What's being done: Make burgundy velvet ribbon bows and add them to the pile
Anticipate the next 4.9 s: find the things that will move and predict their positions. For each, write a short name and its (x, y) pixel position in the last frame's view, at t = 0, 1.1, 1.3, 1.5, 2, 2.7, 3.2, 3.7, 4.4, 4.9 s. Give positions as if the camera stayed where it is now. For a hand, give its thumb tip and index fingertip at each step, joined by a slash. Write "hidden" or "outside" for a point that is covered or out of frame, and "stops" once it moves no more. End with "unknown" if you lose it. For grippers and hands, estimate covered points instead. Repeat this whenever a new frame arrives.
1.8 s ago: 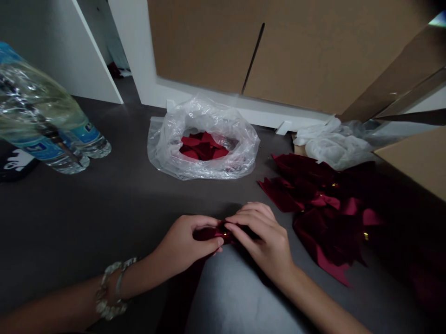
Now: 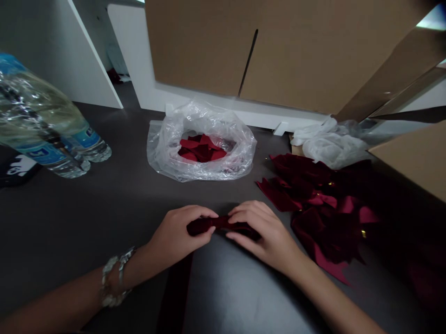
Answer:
burgundy velvet ribbon bow: (220, 224) (229, 249) (230, 244) (231, 239) (239, 219) (218, 254) (213, 238) (208, 229) (212, 223) (206, 222)
left hand: (211, 228)/(218, 221) (213, 265)/(224, 276) (215, 265)/(227, 237) (199, 196)/(207, 191) (206, 207)/(202, 176) (218, 250)/(221, 245) (210, 242)/(216, 239) (210, 225)/(214, 231) (207, 235)/(214, 229) (223, 265)/(217, 243)
right hand: (232, 231)/(231, 226) (227, 255)/(222, 247) (230, 251)/(225, 244) (234, 244)/(227, 234) (240, 220)/(236, 208) (217, 267)/(222, 247) (250, 206)/(247, 201) (240, 219)/(241, 218) (245, 215)/(245, 209) (268, 269)/(274, 269)

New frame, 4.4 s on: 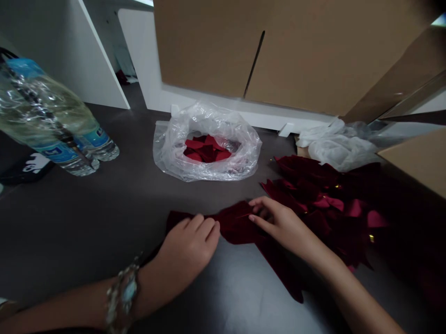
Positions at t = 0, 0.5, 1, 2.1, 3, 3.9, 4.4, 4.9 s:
burgundy velvet ribbon bow: (217, 223) (211, 222) (213, 221) (224, 224) (222, 227) (216, 210) (201, 274) (180, 269)
left hand: (212, 234)/(219, 229) (227, 264)/(221, 243) (205, 236)/(218, 226) (224, 220)/(224, 223) (226, 230)/(220, 227) (216, 214)/(213, 196) (97, 213)/(128, 188) (190, 248)/(206, 270)
right hand: (250, 216)/(249, 210) (272, 271)/(278, 271) (255, 216)/(253, 212) (228, 224)/(232, 231) (223, 229)/(227, 233) (224, 226)/(222, 217) (210, 269)/(189, 260) (188, 263)/(180, 261)

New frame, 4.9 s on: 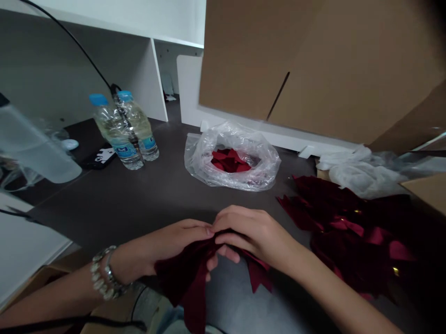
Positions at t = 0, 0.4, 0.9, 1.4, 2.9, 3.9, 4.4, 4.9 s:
burgundy velvet ribbon bow: (213, 242) (210, 242) (201, 235) (172, 221) (142, 168) (143, 167) (143, 165) (150, 182)
left hand: (220, 229)/(230, 250) (219, 236)/(222, 252) (208, 241)/(210, 249) (169, 224)/(170, 229) (143, 165)/(145, 169) (140, 167)/(144, 165) (139, 167)/(142, 167) (149, 184)/(150, 183)
right hand: (221, 237)/(213, 236) (214, 241)/(214, 238) (200, 231)/(205, 233) (173, 227)/(181, 230) (84, 96)/(100, 98) stops

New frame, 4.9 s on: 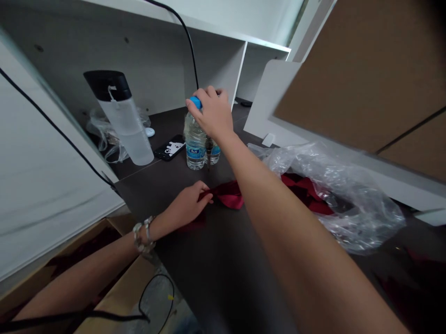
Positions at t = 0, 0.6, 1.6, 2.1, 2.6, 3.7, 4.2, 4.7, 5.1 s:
burgundy velvet ribbon bow: (212, 193) (222, 246) (207, 174) (207, 173) (206, 172) (263, 275) hidden hidden hidden
left hand: (211, 195)/(212, 195) (209, 270)/(223, 255) (203, 173)/(210, 179) (202, 173)/(209, 178) (200, 173)/(207, 174) unknown
right hand: (188, 100)/(194, 99) (186, 99)/(192, 100) (188, 101)/(194, 99) (187, 101)/(194, 100) (187, 100)/(193, 100) (283, 299)/(272, 277) unknown

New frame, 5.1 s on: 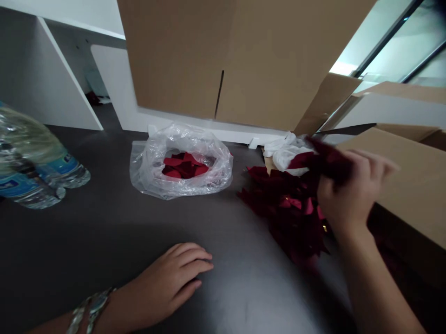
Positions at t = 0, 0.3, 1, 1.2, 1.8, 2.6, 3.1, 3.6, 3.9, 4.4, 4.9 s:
burgundy velvet bow with gold tie: (333, 167) (206, 295) (200, 254) (201, 235) (192, 228) (197, 226) (199, 244) (198, 243) (198, 241) (197, 241) (194, 243)
left hand: (196, 283)/(216, 272) (170, 213)/(173, 199) (190, 254)/(189, 253) (183, 237)/(177, 238) (164, 215)/(168, 214) (163, 206)/(158, 220) (195, 246)/(197, 238) (197, 250)/(193, 240) (197, 245)/(191, 244) (192, 248)/(191, 240) (193, 247)/(193, 245)
right hand: (324, 173)/(321, 154) (218, 297)/(204, 329) (210, 250)/(212, 244) (225, 228)/(220, 214) (226, 220)/(225, 217) (227, 205)/(230, 215) (214, 232)/(204, 228) (206, 237)/(200, 245) (206, 235)/(201, 242) (204, 233)/(199, 240) (200, 242)/(198, 246)

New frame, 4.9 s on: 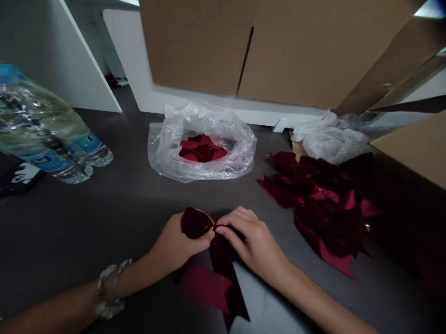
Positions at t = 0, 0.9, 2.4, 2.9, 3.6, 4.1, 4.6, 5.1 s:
burgundy velvet bow with gold tie: (213, 228) (215, 229) (213, 205) (219, 211) (221, 209) (220, 215) (220, 207) (221, 208)
left hand: (211, 232)/(211, 230) (214, 233)/(210, 229) (183, 191)/(185, 192) (176, 191)/(178, 203) (181, 189)/(180, 203) (190, 215)/(197, 216) (188, 204)/(192, 202) (189, 214)/(185, 215)
right hand: (219, 228)/(216, 232) (221, 228)/(218, 232) (245, 196)/(246, 199) (253, 191)/(261, 193) (259, 190)/(262, 192) (249, 213)/(240, 214) (254, 205)/(248, 209) (254, 213)/(253, 214)

